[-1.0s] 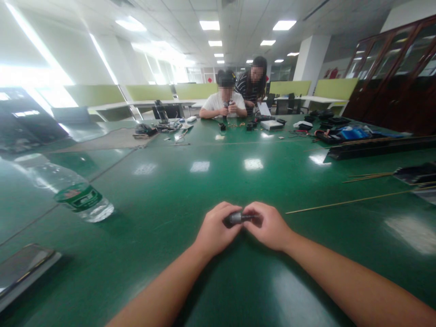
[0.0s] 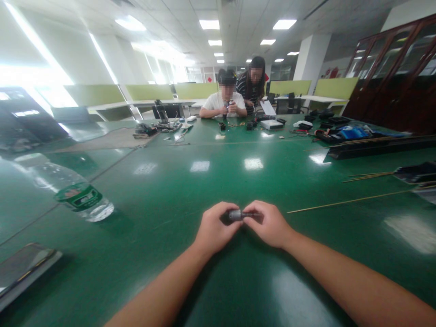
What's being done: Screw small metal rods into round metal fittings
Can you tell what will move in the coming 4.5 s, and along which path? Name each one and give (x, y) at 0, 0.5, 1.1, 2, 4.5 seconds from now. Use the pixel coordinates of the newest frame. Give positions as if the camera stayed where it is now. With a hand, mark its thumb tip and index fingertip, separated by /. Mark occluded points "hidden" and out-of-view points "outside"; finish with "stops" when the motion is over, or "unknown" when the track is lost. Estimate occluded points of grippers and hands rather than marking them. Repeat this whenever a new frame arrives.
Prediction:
round metal fitting with rod: (236, 215) (235, 215) (234, 214) (230, 210) outside

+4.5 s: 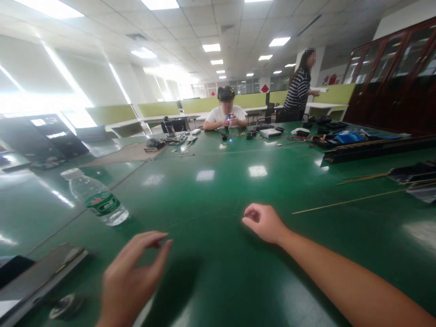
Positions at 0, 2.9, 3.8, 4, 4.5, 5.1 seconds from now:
round metal fitting with rod: (65, 307) (142, 236) (238, 218) (238, 217) (238, 216) (235, 211)
right hand: (244, 220)/(245, 218) (245, 226)/(239, 221) (252, 227)/(249, 226) (252, 228)/(249, 226) (249, 228)/(248, 226) (248, 226)/(247, 226)

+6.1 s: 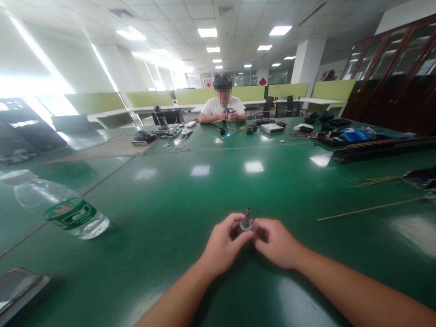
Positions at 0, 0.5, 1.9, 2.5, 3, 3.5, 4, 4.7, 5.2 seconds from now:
round metal fitting with rod: (247, 223) (247, 232) (243, 231) (244, 232) (245, 232) (244, 231) (242, 230) (239, 227) (237, 225)
left hand: (253, 234)/(252, 223) (257, 242)/(251, 228) (247, 236)/(248, 225) (248, 237)/(249, 228) (248, 238)/(250, 229) (247, 236)/(248, 227) (246, 234)/(248, 226) (242, 231)/(243, 222) (241, 229)/(242, 220)
right hand: (255, 239)/(255, 242) (254, 242)/(253, 244) (254, 237)/(251, 229) (255, 238)/(251, 231) (255, 238)/(252, 232) (254, 237)/(254, 234) (254, 236)/(256, 233) (255, 231)/(256, 230) (255, 229)/(257, 227)

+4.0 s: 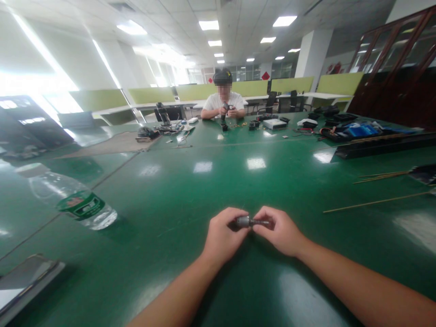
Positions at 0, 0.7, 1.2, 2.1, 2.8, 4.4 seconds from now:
round metal fitting with rod: (243, 222) (240, 218) (239, 217) (236, 215) (232, 210) outside
left hand: (248, 226)/(249, 218) (243, 223)/(245, 214) (242, 221)/(243, 213) (240, 219)/(241, 211) (240, 212)/(234, 204) (191, 269)/(190, 253)
right hand: (255, 228)/(256, 226) (256, 224)/(257, 222) (256, 221)/(258, 220) (258, 219)/(259, 218) (273, 199)/(272, 214) (256, 212)/(266, 224)

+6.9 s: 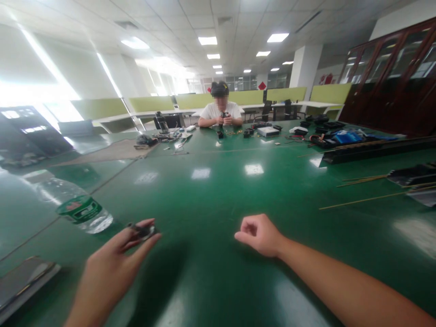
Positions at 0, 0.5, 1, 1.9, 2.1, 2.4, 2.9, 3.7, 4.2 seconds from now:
right hand: (235, 236)/(245, 239) (243, 225)/(242, 213) (245, 230)/(240, 218) stops

